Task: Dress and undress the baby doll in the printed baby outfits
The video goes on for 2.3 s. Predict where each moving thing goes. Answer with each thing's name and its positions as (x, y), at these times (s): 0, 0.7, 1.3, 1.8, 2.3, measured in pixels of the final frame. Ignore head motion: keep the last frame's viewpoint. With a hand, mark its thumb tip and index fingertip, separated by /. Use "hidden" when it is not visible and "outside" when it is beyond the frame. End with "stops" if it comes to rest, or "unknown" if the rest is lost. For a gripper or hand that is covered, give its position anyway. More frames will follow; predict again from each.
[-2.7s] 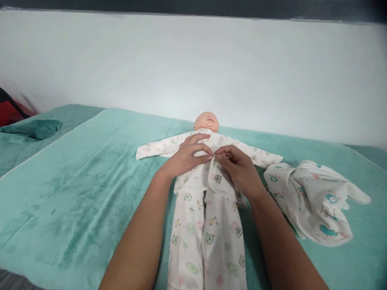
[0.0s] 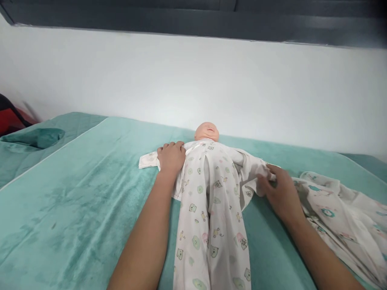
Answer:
white printed baby shirt: (243, 168) (244, 167) (243, 164) (244, 166) (185, 175)
baby doll in printed pants: (209, 189) (209, 189) (208, 188) (210, 185) (224, 185)
left hand: (181, 147)/(183, 145) (181, 147)/(183, 145) (178, 146)/(177, 150) (174, 146)/(175, 151) (165, 150)/(171, 155)
right hand: (260, 178)/(265, 166) (246, 188)/(251, 199) (194, 147)/(193, 140) (186, 154)/(184, 149) (209, 144)/(208, 139)

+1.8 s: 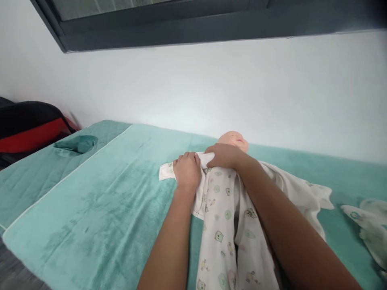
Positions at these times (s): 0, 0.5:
white printed baby shirt: (278, 185) (205, 188)
baby doll in printed pants: (233, 201) (251, 204)
left hand: (194, 155)/(195, 161) (185, 160)/(191, 164)
right hand: (207, 165)/(204, 159) (233, 156)/(231, 149)

